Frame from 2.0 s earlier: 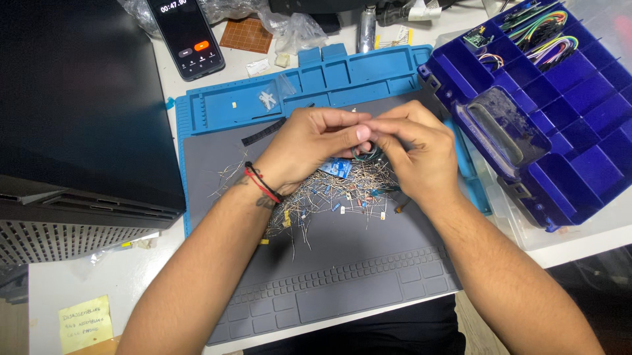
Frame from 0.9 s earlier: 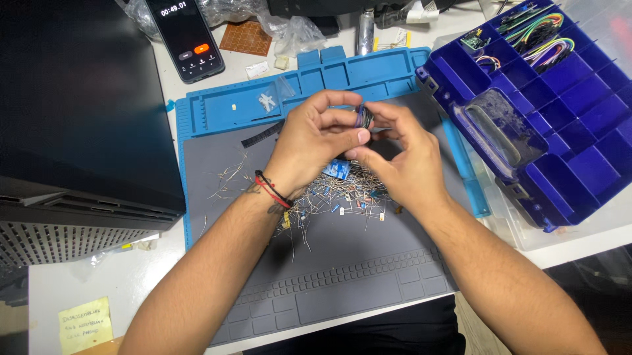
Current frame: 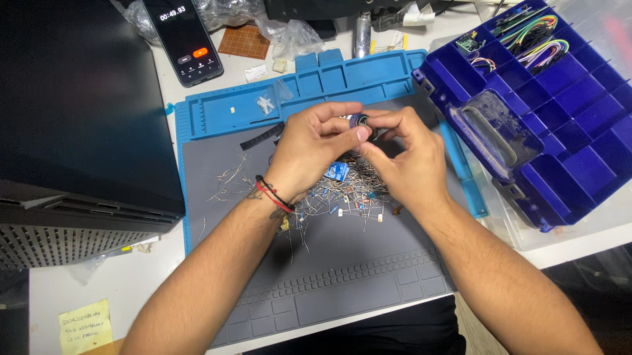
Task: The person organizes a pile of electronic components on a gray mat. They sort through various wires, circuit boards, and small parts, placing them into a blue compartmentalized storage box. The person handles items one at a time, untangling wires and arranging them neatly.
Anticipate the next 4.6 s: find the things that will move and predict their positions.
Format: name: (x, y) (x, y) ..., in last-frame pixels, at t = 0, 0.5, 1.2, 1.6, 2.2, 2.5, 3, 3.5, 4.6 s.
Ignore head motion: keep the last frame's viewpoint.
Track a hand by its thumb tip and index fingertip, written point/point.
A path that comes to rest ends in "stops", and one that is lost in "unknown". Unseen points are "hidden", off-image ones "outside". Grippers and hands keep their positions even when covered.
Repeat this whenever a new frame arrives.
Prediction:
green, purple and black jumper wire bundle: (360, 123) (358, 122) (358, 128) (503, 61) (485, 52) hidden hidden hidden (485, 60)
left hand: (364, 132)/(358, 107) (361, 134)/(356, 105) (364, 132)/(354, 119) (362, 114)/(359, 113) (363, 127)/(364, 127) (362, 126)/(361, 129) (359, 125)/(356, 128) (345, 117)/(343, 117) (316, 140)/(319, 130)
right hand: (351, 142)/(370, 121) (358, 146)/(362, 103) (358, 137)/(357, 118) (491, 76)/(498, 40) (487, 67)/(474, 41) (489, 75)/(469, 45) (498, 82)/(480, 69) (494, 82)/(481, 76) (366, 146)/(368, 127)

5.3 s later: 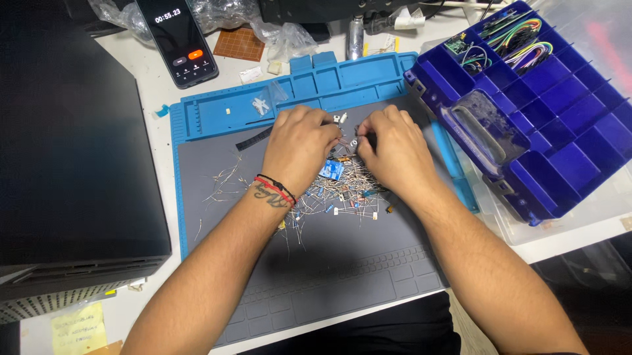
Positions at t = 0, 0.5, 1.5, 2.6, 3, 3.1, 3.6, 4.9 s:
orange and brown jumper wire bundle: (342, 146) (343, 120) (347, 123) (350, 132) (349, 131) (349, 130) (343, 119) (394, 119)
left hand: (335, 141)/(336, 138) (337, 123)/(341, 115) (342, 123)/(349, 129) (344, 132)/(343, 129) (342, 131)/(341, 121) (343, 132)/(341, 121) (344, 128)/(343, 126) (364, 141)/(366, 122)
right hand: (364, 143)/(365, 135) (364, 120)/(364, 110) (348, 128)/(346, 112) (342, 140)/(346, 120) (342, 142)/(343, 117) (343, 141)/(344, 118) (344, 132)/(348, 115) (398, 118)/(401, 106)

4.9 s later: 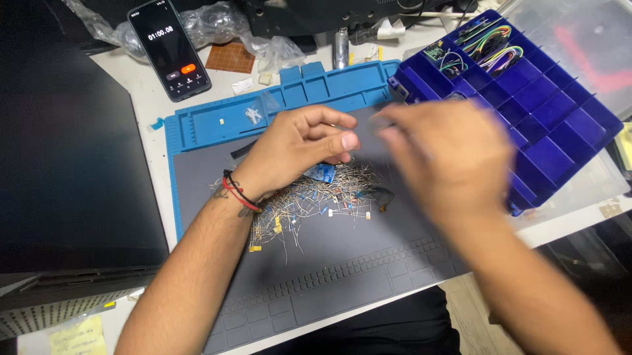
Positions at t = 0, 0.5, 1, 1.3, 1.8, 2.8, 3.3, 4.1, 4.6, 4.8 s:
orange and brown jumper wire bundle: (380, 121) (449, 60) (447, 66) hidden hidden (449, 65) stops
red and purple jumper wire bundle: hidden hidden hidden hidden (272, 186) (272, 186) (282, 185) (288, 170) (307, 167) (308, 165)
left hand: (354, 144)/(355, 126) (350, 146)/(352, 139) (345, 143)/(347, 140) (342, 136)/(342, 136) (325, 126)/(325, 132) (263, 142)/(262, 139) (273, 171)/(266, 156) (279, 159)/(276, 148) (301, 168)/(300, 157) (301, 170)/(300, 153)
right hand: (385, 120)/(387, 109) (458, 63)/(450, 49) (460, 68)/(453, 59) (450, 72)/(449, 61) (440, 96)/(445, 74) (314, 181)/(312, 164) (326, 166)/(323, 151) (304, 198)/(302, 151) (318, 171)/(318, 147) (317, 170)/(315, 152)

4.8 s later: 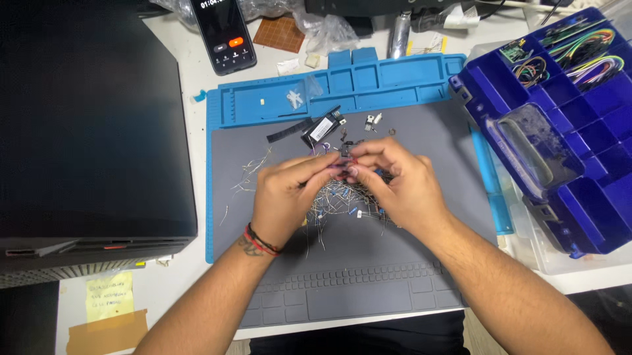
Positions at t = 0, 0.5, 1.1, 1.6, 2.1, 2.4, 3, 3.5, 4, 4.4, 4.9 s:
red and purple jumper wire bundle: (345, 166) (341, 169) (343, 175) (360, 147) (360, 147) (356, 156) (350, 164) (348, 161) (342, 169) (338, 168) (323, 178)
purple jumper wire: (322, 149) (322, 149) (322, 149) (318, 152) (309, 154) (312, 145) (346, 165) (345, 161) (340, 167) (336, 167) (324, 177)
left hand: (335, 168)/(337, 150) (334, 173)/(341, 161) (339, 171)/(347, 164) (310, 159)/(301, 159) (303, 154)/(298, 155) (307, 146)/(309, 142) (334, 171)/(347, 167) (328, 166)/(342, 147) (337, 173)/(350, 147) (331, 176)/(342, 165) (329, 178)/(340, 171)
right hand: (352, 170)/(353, 151) (343, 179)/(340, 158) (352, 165)/(346, 160) (380, 139)/(376, 132) (378, 139)/(376, 132) (367, 146)/(366, 140) (358, 159)/(353, 145) (363, 152)/(360, 148) (357, 156)/(351, 154) (351, 163)/(351, 154) (337, 181)/(337, 181)

